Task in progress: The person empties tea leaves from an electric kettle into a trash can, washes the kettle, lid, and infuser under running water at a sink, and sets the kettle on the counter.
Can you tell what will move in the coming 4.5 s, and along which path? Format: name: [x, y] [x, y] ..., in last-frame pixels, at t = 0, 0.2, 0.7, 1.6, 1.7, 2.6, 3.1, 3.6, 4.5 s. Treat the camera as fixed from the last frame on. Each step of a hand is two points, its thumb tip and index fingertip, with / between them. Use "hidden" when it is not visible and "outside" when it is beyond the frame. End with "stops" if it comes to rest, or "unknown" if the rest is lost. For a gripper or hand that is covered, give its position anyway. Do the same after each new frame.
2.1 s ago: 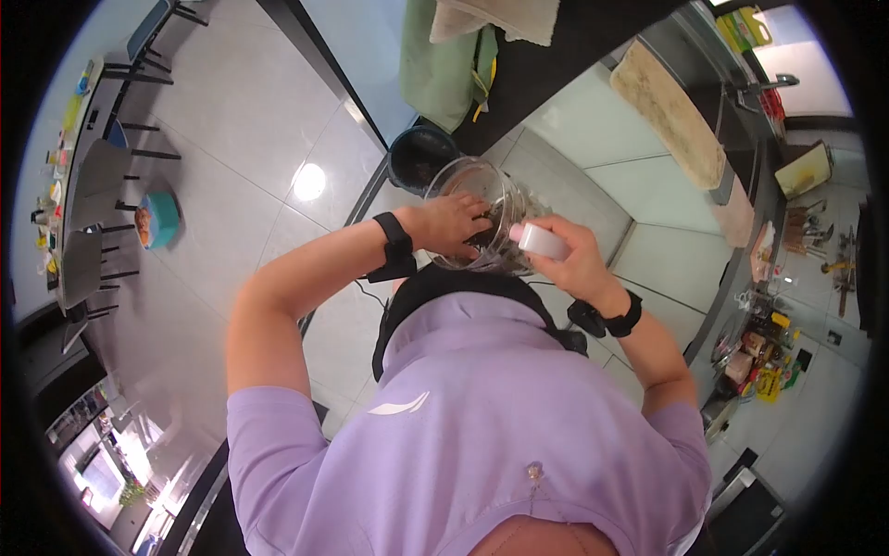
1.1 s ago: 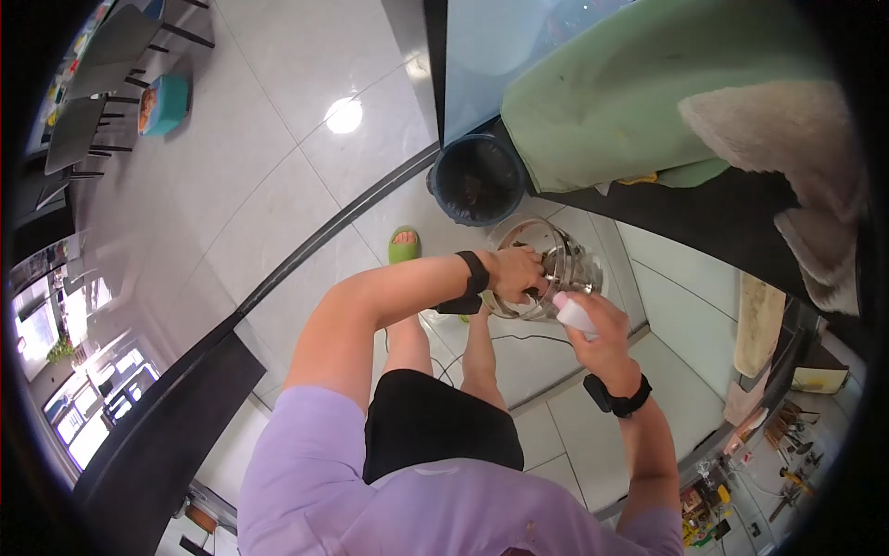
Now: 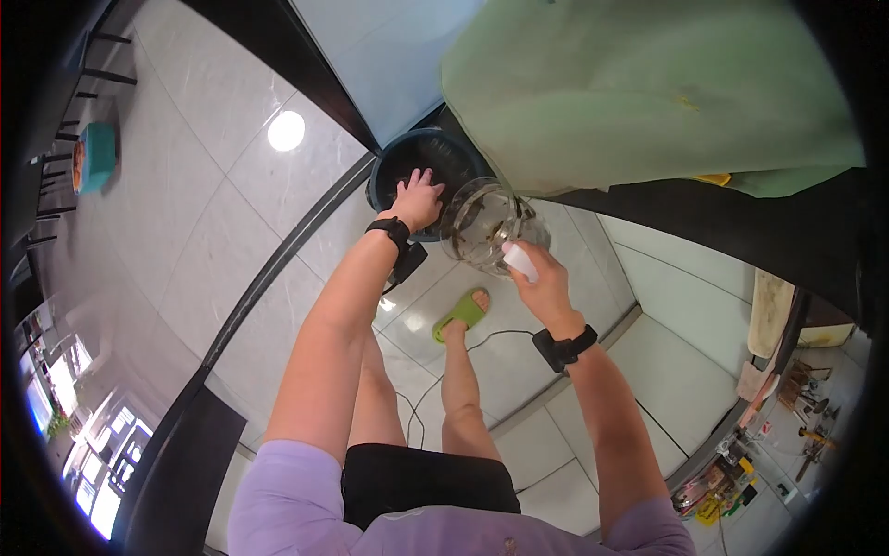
glass electric kettle with pink handle: [495, 228] [495, 231] [497, 231] [478, 253] [463, 263] [415, 300] [489, 332] stops
left hand: [436, 195]/[438, 184] [463, 232]/[435, 196] [438, 199]/[432, 192] [419, 216]/[418, 238] [388, 234]/[391, 253] [238, 194]/[241, 195] [265, 172]/[262, 171] [270, 170]/[267, 174] [293, 223]/[292, 228]
right hand: [515, 267]/[517, 243] [515, 269]/[519, 247] [517, 275]/[525, 250] [497, 299]/[509, 279] [486, 312]/[499, 293] [423, 362]/[432, 351] [491, 383]/[497, 372] unknown

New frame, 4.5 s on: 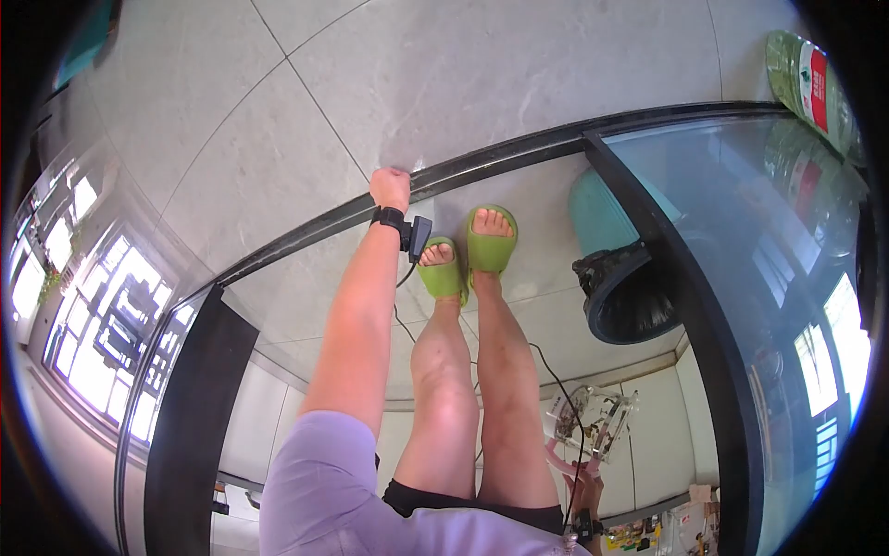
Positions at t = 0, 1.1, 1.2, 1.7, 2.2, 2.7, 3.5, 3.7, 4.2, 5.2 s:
glass electric kettle with pink handle: [589, 423] [585, 477] [587, 476] [652, 529] outside [710, 550] [727, 526] [747, 522] [789, 495] [791, 494]
chrome faucet lever: hidden hidden hidden [793, 442] [793, 442] [793, 442] [787, 462] [788, 470] stops
left hand: [405, 173]/[400, 177] [659, 408]/[672, 353] [669, 457]/[686, 404] [667, 549]/[663, 539] outside/[726, 555] [761, 539]/[761, 534] [774, 481]/[775, 477] [794, 482]/[792, 479] unknown
right hand: [587, 468]/[583, 462] [571, 502]/[575, 497] [573, 498]/[576, 494] [639, 537]/[645, 533] outside outside [709, 543]/[710, 541] [730, 538]/[732, 534] [774, 515]/[778, 509] [775, 508]/[781, 503]

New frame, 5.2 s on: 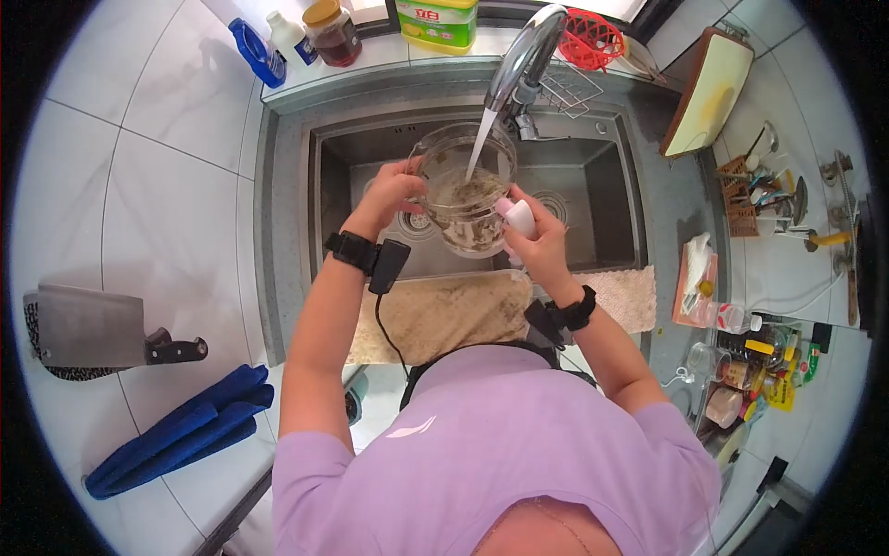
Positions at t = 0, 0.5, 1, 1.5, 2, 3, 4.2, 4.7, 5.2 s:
glass electric kettle with pink handle: [467, 189] [442, 170] [456, 171] [429, 207] [381, 228] [497, 157] [476, 151] [449, 207] [441, 203]
left hand: [428, 181]/[429, 162] [397, 189]/[396, 151] [417, 166]/[414, 141] [326, 176]/[344, 171] [270, 238]/[280, 223] [490, 203]/[488, 197] [467, 203]/[479, 195] [393, 180]/[413, 153] [422, 198]/[401, 148]
right hand: [505, 227]/[516, 190] [481, 227]/[490, 219] [483, 218]/[497, 216] [488, 221]/[485, 216] [454, 236]/[452, 241] [529, 215]/[538, 213] [517, 188]/[524, 185] [518, 201]/[510, 192] [498, 189]/[490, 184]

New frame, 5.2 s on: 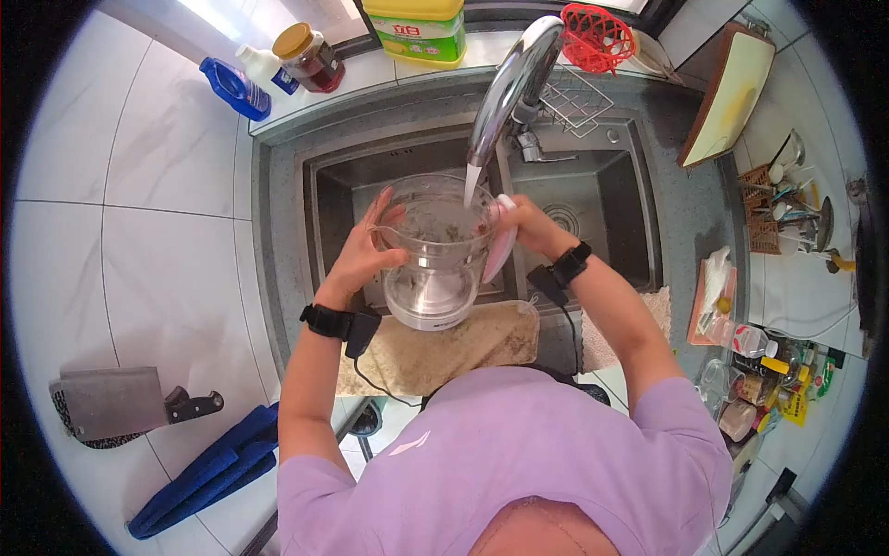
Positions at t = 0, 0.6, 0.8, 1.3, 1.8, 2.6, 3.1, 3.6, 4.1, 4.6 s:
glass electric kettle with pink handle: [436, 250] [436, 203] [420, 204] [448, 214] [461, 217] [440, 236] [443, 262] [381, 284] [402, 292] [470, 251]
left hand: [410, 258]/[390, 191] [401, 196]/[406, 182] [452, 179]/[468, 191] [451, 230]/[458, 224] [441, 288]/[440, 257] [364, 301]/[362, 284] [375, 326]/[374, 309] [359, 375]/[358, 361] [366, 361]/[364, 343] [415, 270]/[413, 245]
right hand: [498, 227]/[490, 220] [483, 235]/[488, 234] [473, 236]/[482, 232] [488, 243]/[497, 235] [501, 244]/[509, 238] [482, 254]/[487, 256] [495, 263]/[489, 262] [447, 296]/[453, 302] [457, 318]/[459, 315] [491, 313]/[501, 309]

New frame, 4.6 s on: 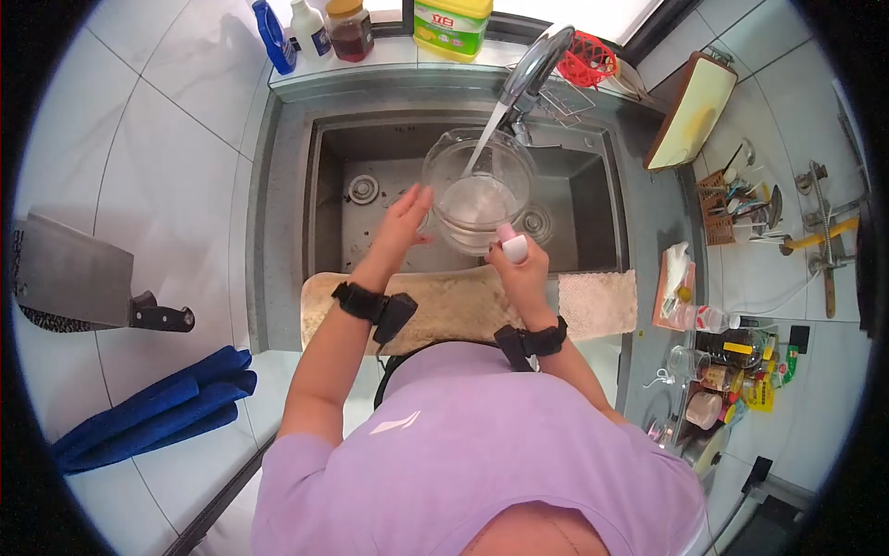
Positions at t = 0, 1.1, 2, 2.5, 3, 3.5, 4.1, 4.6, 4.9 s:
glass electric kettle with pink handle: [478, 190] [466, 171] [525, 170] [527, 167] [514, 166] [508, 152] [478, 162] [451, 174] [456, 182]
left hand: [428, 199]/[422, 187] [435, 196]/[426, 157] [475, 149]/[482, 133] [451, 177]/[484, 168] [505, 220]/[542, 192] [460, 139]/[482, 105] [444, 127]/[448, 126] [411, 146]/[418, 163] [417, 151]/[425, 174]
right hand: [491, 248]/[500, 247] [475, 238]/[481, 241] [512, 233]/[523, 234] [515, 225]/[529, 224] [510, 225]/[521, 221] [522, 212]/[524, 213] [524, 199]/[520, 195] [509, 174]/[503, 172] [514, 174]/[508, 176]

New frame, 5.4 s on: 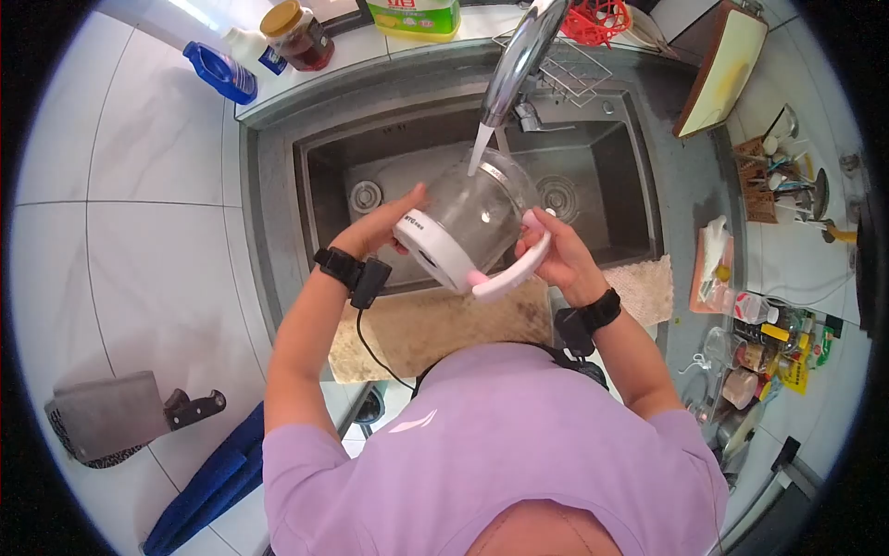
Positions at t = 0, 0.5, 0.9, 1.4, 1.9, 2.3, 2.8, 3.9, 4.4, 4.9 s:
glass electric kettle with pink handle: [467, 220] [420, 263] [388, 289] [404, 282] [445, 263] [466, 231] [466, 204] [446, 214] [479, 205] [479, 264]
left hand: [418, 183]/[434, 210] [375, 215]/[390, 251] [349, 242]/[364, 270] [344, 262]/[364, 259] [379, 258]/[400, 233] [414, 222]/[428, 194] [406, 186]/[423, 170] [391, 168]/[420, 174] [411, 153]/[447, 161] [406, 219]/[427, 229]
right hand: [538, 210]/[534, 217] [510, 231]/[499, 246] [479, 264]/[464, 279] [490, 298]/[475, 297] [502, 324]/[504, 310] [516, 292]/[519, 280] [508, 269]/[512, 255] [483, 255]/[489, 249] [495, 253]/[501, 244] [544, 271]/[539, 267]

